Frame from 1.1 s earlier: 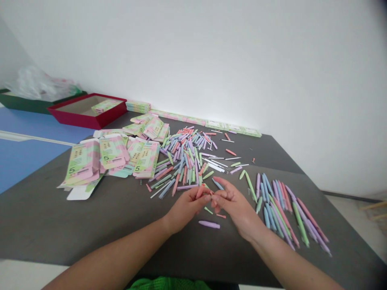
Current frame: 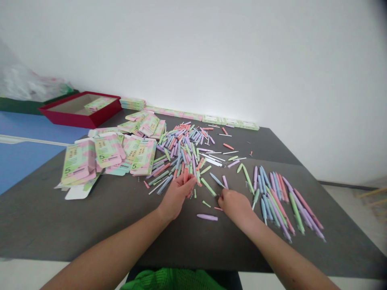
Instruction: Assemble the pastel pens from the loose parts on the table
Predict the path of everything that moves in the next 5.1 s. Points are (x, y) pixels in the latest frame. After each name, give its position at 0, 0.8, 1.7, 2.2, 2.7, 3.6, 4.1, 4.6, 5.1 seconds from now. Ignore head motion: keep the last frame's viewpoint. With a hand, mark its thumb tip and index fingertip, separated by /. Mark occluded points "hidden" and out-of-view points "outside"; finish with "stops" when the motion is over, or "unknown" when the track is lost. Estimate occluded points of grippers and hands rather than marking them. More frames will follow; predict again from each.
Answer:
pink pen barrel: (186, 176) (189, 178) (194, 187) (194, 185) (195, 184) (196, 183) (217, 180) (220, 195) (213, 197)
small pink pen plunger: hidden (202, 187) (207, 190) (208, 192) (209, 194) (211, 197) (215, 204) (206, 188) hidden
left hand: (197, 179)/(195, 185) (200, 181)/(201, 188) (208, 193)/(209, 192) (209, 195)/(207, 190) (208, 192)/(211, 189) (210, 193)/(207, 196) (212, 201)/(210, 201) (205, 187)/(203, 187) (206, 191)/(211, 190)
right hand: (224, 197)/(224, 200) (220, 193)/(219, 195) (215, 189)/(214, 187) (211, 193)/(210, 193) (211, 191)/(208, 191) (216, 183)/(208, 182) (223, 174)/(214, 176) (220, 198)/(213, 197) (211, 195)/(204, 197)

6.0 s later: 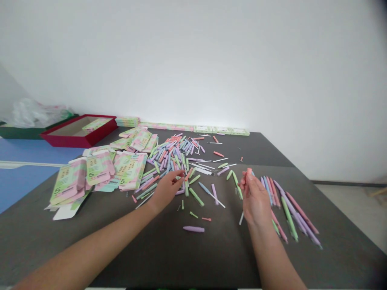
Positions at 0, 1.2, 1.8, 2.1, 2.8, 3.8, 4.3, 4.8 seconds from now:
pink pen barrel: (250, 174) (248, 173) (247, 177) (250, 177) (259, 179) (245, 181) (242, 182) (231, 183)
white pen refill: hidden (220, 155) (246, 171) (249, 172) (260, 174) (245, 176) (232, 167) (217, 171)
left hand: (185, 178)/(186, 172) (222, 155)/(220, 158) (220, 161)/(219, 162) (216, 168)/(215, 169) (232, 179)/(231, 179) (231, 182)/(230, 178) (220, 166)/(220, 166) (205, 161)/(204, 162)
right hand: (248, 175)/(243, 174) (247, 175)/(240, 175) (240, 175)/(239, 185) (244, 175)/(240, 183) (251, 175)/(245, 184) (239, 178)/(233, 180) (237, 180)/(231, 176) (231, 181)/(224, 179)

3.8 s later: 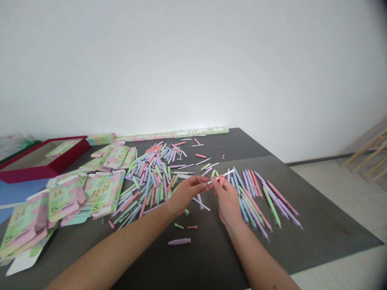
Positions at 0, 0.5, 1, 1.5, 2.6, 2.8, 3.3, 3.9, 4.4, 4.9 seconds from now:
pink pen barrel: (221, 181) (218, 183) (210, 186) (204, 190) (215, 179) (215, 179) (210, 182) (207, 185) (204, 186) (204, 187)
white pen refill: (221, 176) (207, 170) (193, 177) (197, 184) (213, 170) (212, 170) (206, 173) (202, 177) hidden hidden
pink pen grip section: (200, 155) (200, 155) (200, 155) (200, 155) (202, 156) (202, 155) (190, 157) (192, 165) (198, 175) (194, 177)
left hand: (208, 185)/(208, 181) (195, 171)/(196, 171) (179, 170)/(180, 170) (193, 180)/(195, 180) (199, 157)/(203, 157) (204, 157)/(203, 154) (191, 159)/(192, 160) (197, 169)/(196, 171) (202, 178)/(201, 180) (199, 179)/(198, 180)
right hand: (215, 179)/(211, 183) (213, 182)/(208, 179) (208, 184)/(202, 183) (201, 189)/(198, 190) (214, 178)/(210, 185) (214, 178)/(211, 185) (209, 181)/(208, 191) (205, 184)/(203, 192) (201, 185)/(200, 189) (198, 190)/(200, 189)

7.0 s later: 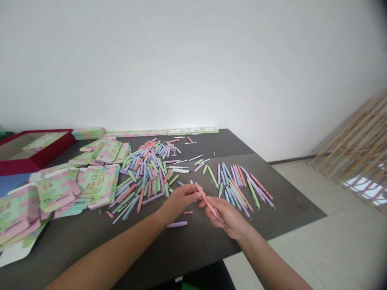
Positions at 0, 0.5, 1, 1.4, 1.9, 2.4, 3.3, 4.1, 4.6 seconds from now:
pink pen barrel: (212, 208) (247, 192) hidden hidden hidden hidden hidden hidden hidden
blue pen grip with refill: (189, 189) (189, 189) (189, 189) (185, 188) (189, 190) (180, 199) (134, 185) (119, 179) (132, 183)
blue pen barrel: hidden hidden hidden hidden hidden hidden hidden (136, 203) (156, 192)
left hand: (201, 194)/(203, 193) (187, 222)/(198, 214) (180, 218)/(188, 208) (162, 203)/(170, 194) (154, 197)/(162, 191) (170, 200)/(175, 202) (130, 183)/(132, 183) (114, 179)/(115, 181) (129, 182)/(130, 183)
right hand: (210, 195)/(204, 205) (247, 199)/(248, 190) (227, 197)/(225, 191) (190, 191)/(192, 191) (190, 189)/(190, 192) (178, 196)/(178, 200) (157, 198)/(156, 202) (138, 209)/(142, 208) (161, 200)/(167, 205)

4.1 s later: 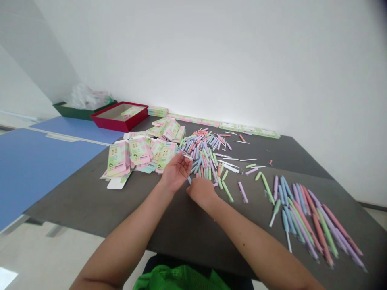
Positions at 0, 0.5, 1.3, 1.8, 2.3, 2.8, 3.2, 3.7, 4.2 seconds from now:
blue pen grip with refill: (186, 155) (195, 163) (199, 165) (200, 167) (202, 170) (205, 174) (207, 176) (208, 178) (228, 189)
blue pen barrel: (189, 180) (214, 180) (212, 178) (211, 181) (213, 181) (219, 187) (220, 187) (218, 188) (237, 209)
left hand: (182, 155)/(184, 156) (192, 161)/(194, 162) (208, 173)/(209, 172) (207, 170)/(209, 174) (212, 175)/(214, 177) (212, 176)/(215, 179) (214, 179)/(217, 181) (217, 184)/(219, 187) (224, 195)/(227, 193)
right hand: (191, 187)/(192, 187) (218, 189)/(223, 196) (217, 185)/(215, 183) (217, 184)/(208, 191) (219, 186)/(214, 189) (218, 190)/(217, 184) (220, 189)/(216, 192) (219, 191)/(215, 194) (234, 198)/(229, 208)

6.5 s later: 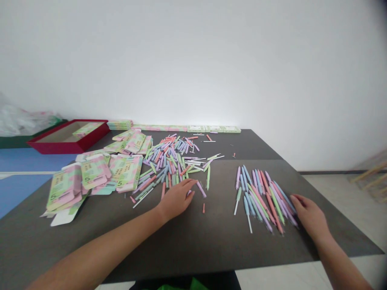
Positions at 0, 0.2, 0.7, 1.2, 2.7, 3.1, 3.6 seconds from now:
bunch of white pen refills: (193, 162) (193, 162) (193, 162) hidden (214, 186) stops
white pen refill: hidden hidden hidden hidden (220, 180) (196, 206) (182, 195)
left hand: (192, 191)/(199, 182) (175, 182)/(180, 174) (170, 182)/(175, 176) (170, 183)/(176, 177) (174, 184)/(179, 179) (196, 198)/(201, 204) (182, 187)/(184, 193)
right hand: (292, 198)/(291, 198) (282, 186)/(281, 185) (198, 167)/(199, 161) unknown

